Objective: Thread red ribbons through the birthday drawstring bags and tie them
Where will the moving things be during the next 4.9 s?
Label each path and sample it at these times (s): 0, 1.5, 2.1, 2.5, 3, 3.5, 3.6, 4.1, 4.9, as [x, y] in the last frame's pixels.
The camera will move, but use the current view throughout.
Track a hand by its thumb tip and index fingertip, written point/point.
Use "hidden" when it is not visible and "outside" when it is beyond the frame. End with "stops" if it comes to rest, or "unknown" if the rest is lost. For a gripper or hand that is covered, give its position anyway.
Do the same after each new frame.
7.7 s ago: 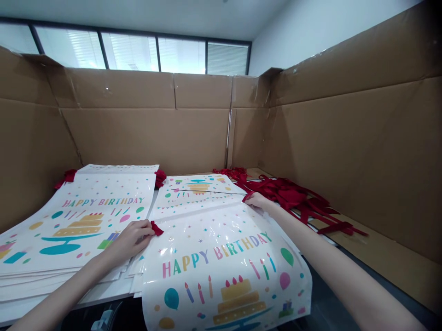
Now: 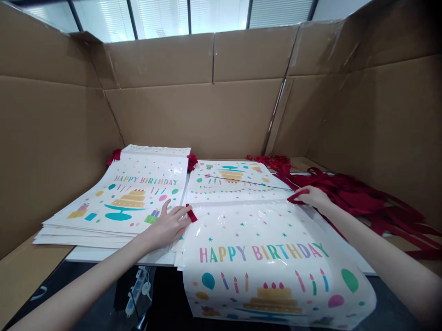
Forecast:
white birthday drawstring bag: [261, 250] [251, 235] [251, 238] [251, 237] [251, 240] [247, 245] [249, 242] [254, 242] [254, 243]
left hand: [185, 225]/[191, 224] [182, 223]/[192, 221] [182, 226]/[192, 222] [183, 227]/[193, 223] [188, 209]/[198, 195] [189, 212]/[196, 201] stops
right hand: [302, 192]/[298, 188] [199, 212]/[186, 208] [203, 215]/[190, 217] [205, 218]/[191, 220] [205, 219]/[193, 221] [221, 217]/[209, 213] [242, 212]/[229, 205] [295, 199]/[284, 192] [302, 195]/[303, 198]

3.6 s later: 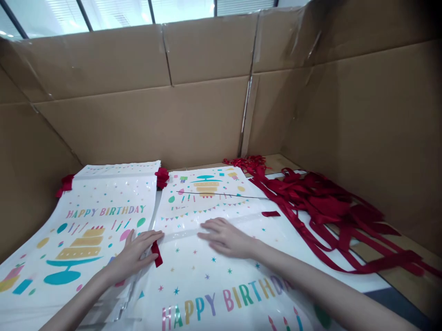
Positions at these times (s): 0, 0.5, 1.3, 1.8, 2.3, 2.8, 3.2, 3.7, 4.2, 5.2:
white birthday drawstring bag: [221, 283] [228, 277] [228, 278] [229, 279] [229, 279] [230, 281] [229, 280] [232, 287] [206, 284] [227, 281]
left hand: [154, 252]/[163, 236] [155, 252]/[163, 237] [155, 250]/[164, 237] [154, 250]/[164, 236] [155, 251]/[164, 237] [155, 251]/[164, 236] [155, 251]/[164, 235] [154, 253]/[162, 235] [154, 255]/[154, 221] [168, 227]/[173, 218]
right hand: [212, 245]/[199, 237] [268, 215]/[258, 205] [275, 208]/[276, 209] [275, 209]/[277, 208] [274, 209]/[276, 207] [275, 208]/[277, 205] [274, 210]/[279, 206] [262, 202]/[266, 198] [156, 254]/[143, 250] [239, 203]/[235, 197]

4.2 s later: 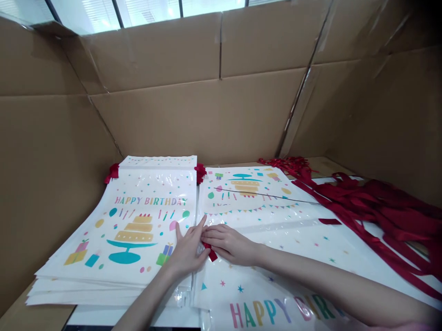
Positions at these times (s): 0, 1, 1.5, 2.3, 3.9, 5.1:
white birthday drawstring bag: [280, 290] [285, 288] [281, 287] outside [326, 205] [327, 174]
left hand: [208, 249]/[206, 216] [217, 222]/[218, 214] [212, 209]/[210, 208] [199, 260]/[204, 269] unknown
right hand: [214, 249]/[198, 243] [288, 205]/[281, 199] [292, 203]/[293, 201] [423, 267]/[407, 275] unknown

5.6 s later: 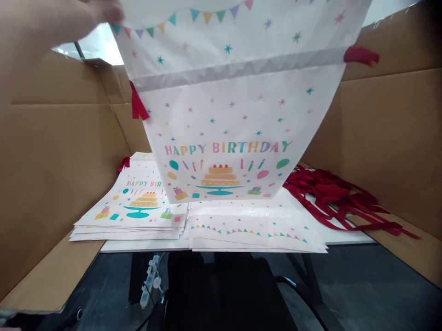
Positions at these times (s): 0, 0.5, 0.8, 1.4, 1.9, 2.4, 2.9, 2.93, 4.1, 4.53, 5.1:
white birthday drawstring bag: [197, 158] [162, 171] [156, 190] [156, 190] [158, 190] [162, 188] stops

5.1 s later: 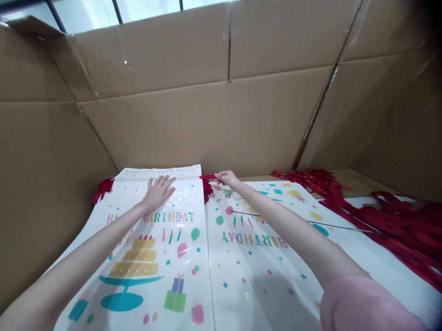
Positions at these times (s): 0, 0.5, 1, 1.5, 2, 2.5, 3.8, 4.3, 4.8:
white birthday drawstring bag: [155, 230] [155, 230] [144, 227] stops
thin metal threading rod: [295, 220] [295, 220] [295, 220] [319, 227] hidden hidden [356, 279] stops
long red ribbon: hidden hidden hidden hidden hidden outside [174, 180] outside outside
left hand: [173, 188]/[175, 179] [173, 188]/[175, 179] [173, 188]/[174, 179] [200, 182]/[202, 169] [426, 233]/[431, 225] outside [164, 111]/[159, 115] unknown
right hand: [213, 174]/[216, 180] [213, 174]/[216, 179] [239, 176]/[240, 180] [321, 218]/[322, 224] outside outside outside outside outside

